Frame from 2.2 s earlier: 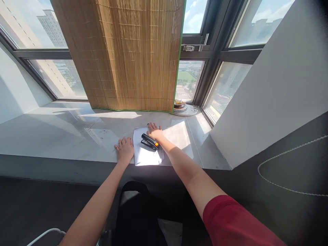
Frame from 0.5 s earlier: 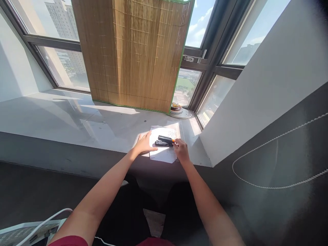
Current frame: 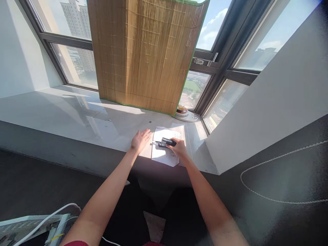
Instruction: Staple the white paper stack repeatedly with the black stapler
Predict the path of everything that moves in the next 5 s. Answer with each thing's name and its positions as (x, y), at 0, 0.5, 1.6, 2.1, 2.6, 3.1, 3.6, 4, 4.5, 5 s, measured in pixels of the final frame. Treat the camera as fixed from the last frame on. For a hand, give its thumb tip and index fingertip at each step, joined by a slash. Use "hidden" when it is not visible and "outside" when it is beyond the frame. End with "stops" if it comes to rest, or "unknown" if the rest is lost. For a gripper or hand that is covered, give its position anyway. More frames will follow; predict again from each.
black stapler: (167, 143) (152, 142) (169, 143) stops
small strip of staples: (150, 122) (150, 122) (150, 122) (150, 122) (150, 122) (150, 122) (150, 122) (151, 122) (152, 133) (153, 131)
left hand: (140, 130)/(148, 129) (137, 133)/(147, 131) (139, 132)/(150, 132) (141, 130)/(150, 132) (147, 133)/(148, 135) (147, 133)/(148, 136) (150, 133)/(149, 136) (155, 127)/(155, 124) (152, 136)/(155, 133) (155, 135)/(155, 132)
right hand: (167, 145)/(167, 141) (155, 147)/(149, 147) (144, 142)/(141, 143) (145, 143)/(143, 143) (166, 132)/(167, 130) (185, 130)/(187, 129) (187, 138)/(186, 138) (184, 138)/(183, 138) (184, 139)/(184, 139) (181, 138)/(179, 137)

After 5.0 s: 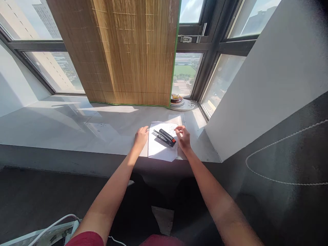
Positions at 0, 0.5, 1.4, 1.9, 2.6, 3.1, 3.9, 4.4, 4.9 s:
black stapler: (166, 137) (168, 135) (165, 138) (166, 139) (168, 136) (162, 142) (182, 143) stops
white paper stack: (163, 141) (163, 141) (163, 141) (163, 141) (163, 141) (163, 141) (163, 141) (157, 141) (147, 141)
small strip of staples: (148, 128) (152, 131) (155, 137) (156, 137) hidden hidden hidden hidden hidden
left hand: (150, 132)/(149, 129) (152, 134)/(155, 131) (155, 138)/(156, 136) (156, 139)/(157, 137) (155, 137)/(155, 135) (155, 141)/(156, 139) (150, 130)/(151, 134) (122, 134)/(124, 134) (122, 134)/(125, 134)
right hand: (177, 131)/(175, 130) (169, 138)/(167, 133) (167, 140)/(164, 136) (167, 140)/(164, 136) (171, 137)/(168, 132) (163, 143)/(160, 140) (186, 122)/(186, 121) (151, 125)/(153, 123) (143, 125)/(146, 119)

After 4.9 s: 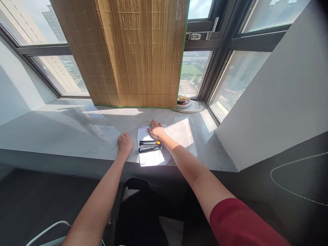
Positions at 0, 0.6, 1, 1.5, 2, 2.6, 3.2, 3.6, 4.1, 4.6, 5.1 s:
black stapler: (150, 146) (150, 146) (174, 141) (201, 153) (201, 153) (201, 153) (198, 156) (196, 154) (191, 153) stops
white paper stack: (153, 146) (172, 143) stops
left hand: (127, 138)/(129, 138) (160, 143)/(164, 141) (161, 144)/(163, 140) (176, 160)/(181, 152) (174, 160)/(182, 160) (176, 165)/(183, 164) (179, 171)/(187, 164) (181, 173)/(191, 164) stops
right hand: (148, 128)/(151, 122) (172, 122)/(169, 120) (175, 145)/(171, 138) (201, 156)/(197, 148) (198, 156)/(194, 148) (193, 154)/(194, 150) (189, 157)/(192, 149) (195, 144)/(191, 150) (187, 145)/(184, 148) (187, 145)/(184, 147) (187, 147)/(187, 148)

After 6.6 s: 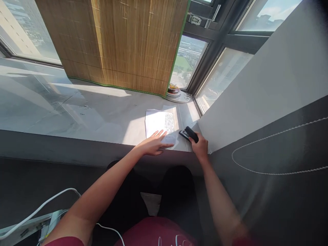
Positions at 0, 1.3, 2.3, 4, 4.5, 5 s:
black stapler: (189, 135) (158, 117) (153, 116) (162, 118) stops
left hand: (162, 152)/(173, 146) (141, 109)/(145, 110) (137, 110)/(143, 108) (132, 109)/(131, 112) (143, 108)/(141, 105) (141, 114)/(141, 113)
right hand: (190, 137)/(191, 133) (168, 118)/(160, 114) (156, 120)/(150, 120) (180, 113)/(180, 113) (185, 109)/(184, 110) unknown

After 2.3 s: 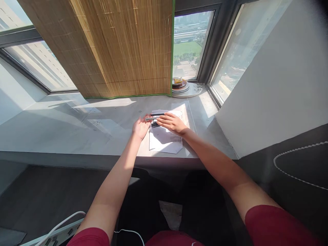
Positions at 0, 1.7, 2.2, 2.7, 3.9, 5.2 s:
black stapler: (158, 120) (169, 119) (169, 119) (169, 119) (169, 121) (171, 122)
left hand: (141, 116)/(147, 113) (135, 116)/(135, 120) (147, 112)/(145, 109) (145, 119)/(146, 119) (145, 120)/(148, 122) (156, 126)/(158, 126)
right hand: (161, 124)/(155, 125) (191, 109)/(191, 109) (196, 104)/(195, 105) unknown

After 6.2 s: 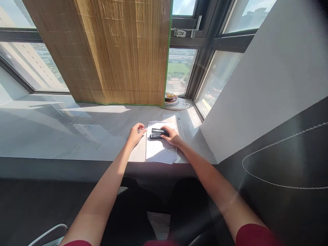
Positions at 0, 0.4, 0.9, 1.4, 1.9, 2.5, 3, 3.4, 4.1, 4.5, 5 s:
black stapler: (159, 133) (174, 134) (174, 134) (157, 136) (180, 139) (189, 152) (189, 151) (186, 151) (179, 151) (197, 143) (173, 137)
white paper stack: (161, 142) (161, 142) (177, 142) (162, 143) (162, 142) (162, 142) (165, 141) stops
left hand: (146, 130)/(144, 129) (145, 131)/(145, 132) (146, 130)/(147, 131) (149, 133)/(151, 132) (148, 132)/(151, 132) (163, 152)/(169, 150) (165, 153)/(172, 153) (170, 163)/(180, 158) (170, 163)/(179, 160) (169, 155)/(174, 154) (129, 135)/(131, 135)
right hand: (162, 135)/(161, 131) (187, 120)/(184, 122) (178, 124)/(176, 123) (159, 131)/(158, 132) (185, 139)/(181, 135) (193, 151)/(188, 146) (192, 152)/(185, 145) (189, 151)/(180, 144) (184, 155)/(173, 146) (196, 144)/(196, 134) (173, 140)/(172, 131)

